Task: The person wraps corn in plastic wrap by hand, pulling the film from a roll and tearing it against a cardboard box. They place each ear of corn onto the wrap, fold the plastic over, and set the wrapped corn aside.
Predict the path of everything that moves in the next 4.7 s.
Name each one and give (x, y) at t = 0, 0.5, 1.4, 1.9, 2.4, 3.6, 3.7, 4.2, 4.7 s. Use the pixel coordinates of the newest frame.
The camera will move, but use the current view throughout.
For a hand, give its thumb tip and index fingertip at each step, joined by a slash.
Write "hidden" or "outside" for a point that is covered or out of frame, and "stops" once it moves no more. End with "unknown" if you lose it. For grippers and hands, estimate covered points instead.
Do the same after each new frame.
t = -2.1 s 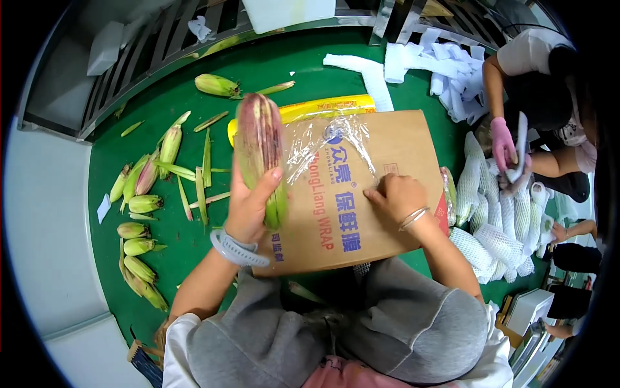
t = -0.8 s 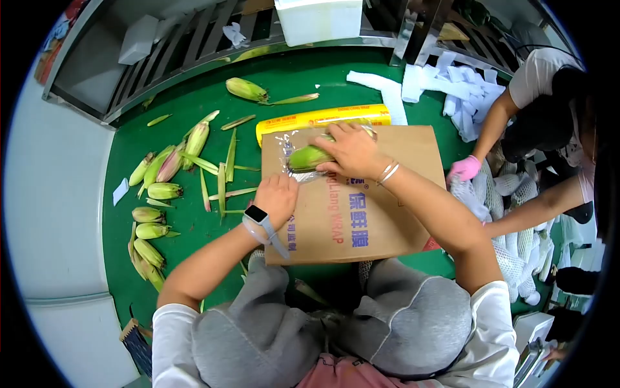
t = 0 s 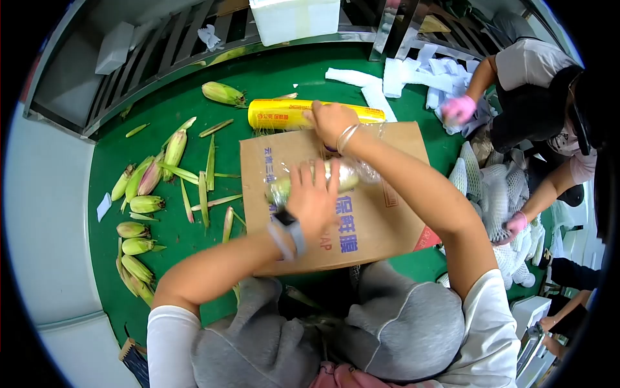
purple-husked ear of corn: (315, 182) (331, 283) (288, 233) (436, 170) hidden hidden hidden hidden hidden
green ear of corn: (175, 150) (175, 150) (175, 150) (173, 152) (182, 164) (316, 140) (325, 149) (334, 220) (336, 158)
left hand: (335, 211)/(331, 168) (304, 297)/(318, 287) (277, 218)/(260, 220) (182, 147)/(169, 144) (177, 157)/(186, 162) (277, 177)/(269, 172) (263, 193)/(258, 190) (339, 237)/(327, 211) (339, 180)/(335, 149)
right hand: (306, 127)/(319, 120) (333, 134)/(333, 128) (313, 241)/(307, 213) (435, 200)/(458, 184) (455, 201)/(464, 191) (331, 159)/(330, 122) (340, 169)/(340, 134) (333, 218)/(328, 196) (345, 133)/(346, 126)

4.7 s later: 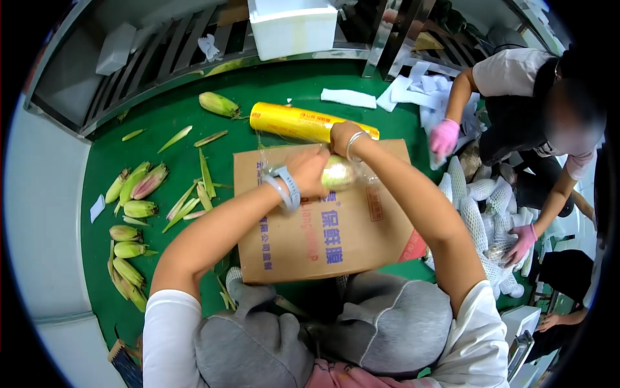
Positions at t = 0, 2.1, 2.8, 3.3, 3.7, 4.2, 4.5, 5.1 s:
yellow plastic wrap roll: (314, 125) (313, 138) (313, 138) (313, 138) (313, 138) (316, 133) stops
green ear of corn: (325, 174) (423, 200) hidden hidden hidden hidden hidden hidden
green ear of corn: (130, 249) (132, 249) (323, 166) (301, 156) (317, 269) (325, 184) (341, 209) (225, 268)
left hand: (326, 195)/(323, 165) (131, 246)/(133, 241) (289, 181)/(298, 151) (267, 205)/(261, 202) (284, 252)/(294, 254) (340, 219)/(344, 170) (326, 228)/(332, 203) (208, 258)/(256, 265)
right hand: (334, 150)/(335, 142) (437, 222)/(454, 208) (400, 164)/(400, 172) (316, 178)/(315, 143) (324, 281)/(318, 246) (330, 130)/(337, 118) (345, 167)/(346, 163) (335, 187)/(341, 174)

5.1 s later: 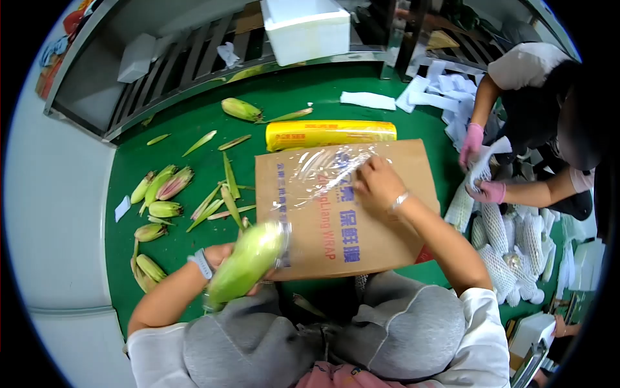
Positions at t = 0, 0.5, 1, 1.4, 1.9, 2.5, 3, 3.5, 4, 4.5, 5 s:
green ear of corn: (244, 264) (274, 226) (410, 215) (469, 247) (422, 267) stops
green ear of corn: (151, 269) (151, 269) (151, 269) (150, 266) (244, 163) (325, 159) (337, 235) (342, 233) (345, 240) (353, 212) (340, 172)
brown tuft of corn silk: hidden hidden hidden hidden hidden hidden (267, 222) (267, 222) (314, 218) (196, 168) (195, 188)
left hand: (226, 252)/(274, 261) (255, 205)/(243, 199) (173, 234)/(174, 238) (161, 264)/(156, 275) (234, 196)/(227, 161) (309, 191)/(304, 158) (259, 254)/(261, 261) (341, 258)/(341, 231) (340, 266)/(351, 251) (346, 240)/(349, 207) (355, 199)/(346, 167)
right hand: (353, 188)/(358, 174) (308, 248)/(306, 220) (406, 227)/(421, 206) (464, 261)/(481, 250) (383, 190)/(394, 200) (335, 168)/(335, 134) (351, 251)/(350, 218) (338, 221)/(348, 200) (321, 218)/(317, 207) (226, 173)/(231, 136) (363, 154)/(364, 147)

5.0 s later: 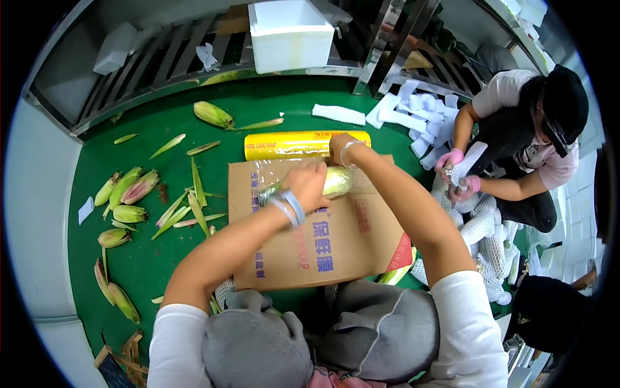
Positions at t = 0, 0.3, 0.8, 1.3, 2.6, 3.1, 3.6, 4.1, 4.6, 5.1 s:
green ear of corn: (315, 184) (271, 320) (179, 260) (304, 211) hidden hidden hidden hidden hidden hidden
plump green ear of corn: (213, 114) (213, 114) (213, 114) (213, 114) (183, 167) (190, 226) stops
pale green ear of corn: (107, 189) (107, 189) (107, 189) (107, 189) (107, 189) (107, 189) (107, 189) (107, 189) (109, 188) (175, 269)
long green ear of corn: (124, 186) (124, 186) (124, 186) (124, 186) (166, 212) (169, 237) stops
purple-husked ear of corn: (140, 187) (140, 187) (140, 187) (140, 187) (184, 227) hidden hidden hidden (199, 240) (199, 240)
short green ear of corn: (130, 213) (130, 213) (130, 213) (130, 213) (169, 255) hidden hidden hidden (176, 305) (176, 305)
yellow-green ear of corn: hidden hidden hidden hidden hidden (122, 98) (122, 98) (133, 157) (160, 222) (154, 217)
left hand: (329, 211)/(321, 180) (257, 321)/(270, 308) (207, 235)/(191, 199) (155, 186)/(153, 194) (162, 222)/(158, 219) (114, 144)/(108, 143) (123, 125)/(123, 126) (133, 174)/(128, 176) (110, 195)/(105, 181) (166, 268)/(157, 265)
right hand: (335, 167)/(337, 161) (335, 172)/(337, 165) (250, 282)/(243, 254) (338, 226)/(344, 202) (186, 175)/(183, 156) unknown

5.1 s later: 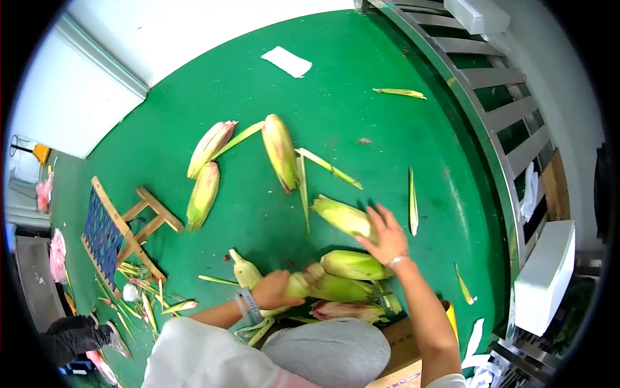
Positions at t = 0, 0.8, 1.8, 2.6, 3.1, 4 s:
yellow plastic wrap roll: (449, 320) (449, 320) (449, 320) (449, 320) (449, 320) (452, 353)
plump green ear of corn: (356, 265) (356, 265) (358, 296) (362, 311) (365, 321) (365, 321)
pale green ear of corn: (295, 284) (299, 327) (299, 327) hidden hidden hidden
pink-tinged green ear of corn: (280, 151) (309, 311) (306, 286) stops
pink-husked ear of corn: (210, 147) (210, 147) (221, 144) outside outside outside
yellow-green ear of corn: (345, 219) (349, 263) (368, 264) stops
left hand: (299, 297)/(290, 267) (293, 316)/(301, 289) (235, 158)/(225, 152) outside outside outside
right hand: (365, 234)/(377, 208) (350, 285)/(358, 258) (348, 327)/(358, 302) outside outside outside

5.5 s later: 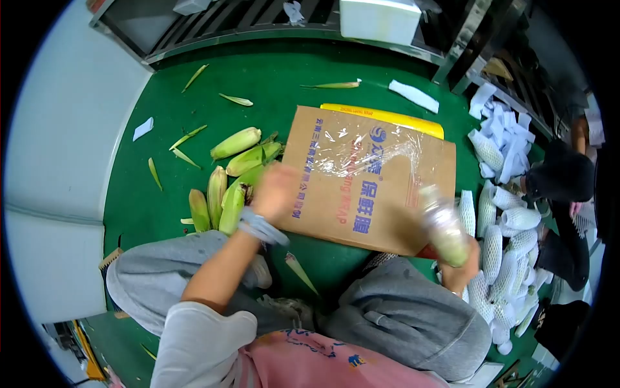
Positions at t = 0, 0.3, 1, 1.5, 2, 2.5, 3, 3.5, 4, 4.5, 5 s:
yellow plastic wrap roll: (382, 118) (382, 118) (382, 118) (382, 118) (382, 118) (382, 118) (396, 117) (389, 117) stops
pale green ear of corn: hidden (230, 216) (404, 122) (405, 137) (405, 142) (396, 222) (419, 151) (404, 252) (377, 219) (370, 203) (466, 211)
pink-husked ear of corn: (445, 228) (476, 263) hidden hidden hidden hidden hidden hidden hidden hidden hidden
left hand: (280, 188)/(279, 187) (239, 219)/(226, 198) (380, 111)/(375, 111) (258, 122)/(275, 127) (314, 179)/(312, 174) (380, 210)/(381, 204) (407, 196)/(429, 153) (349, 257)/(369, 242) (348, 221)/(348, 181) (361, 189)/(344, 161) (252, 152)/(250, 156)
right hand: (447, 248)/(464, 239) (471, 276)/(490, 268) (455, 201)/(452, 208) (388, 150)/(398, 115) (398, 158)/(408, 136) (391, 221)/(399, 195) (424, 133)/(430, 125) (424, 142)/(428, 143) (416, 165)/(426, 149) (361, 246)/(367, 219) (460, 237)/(479, 235)

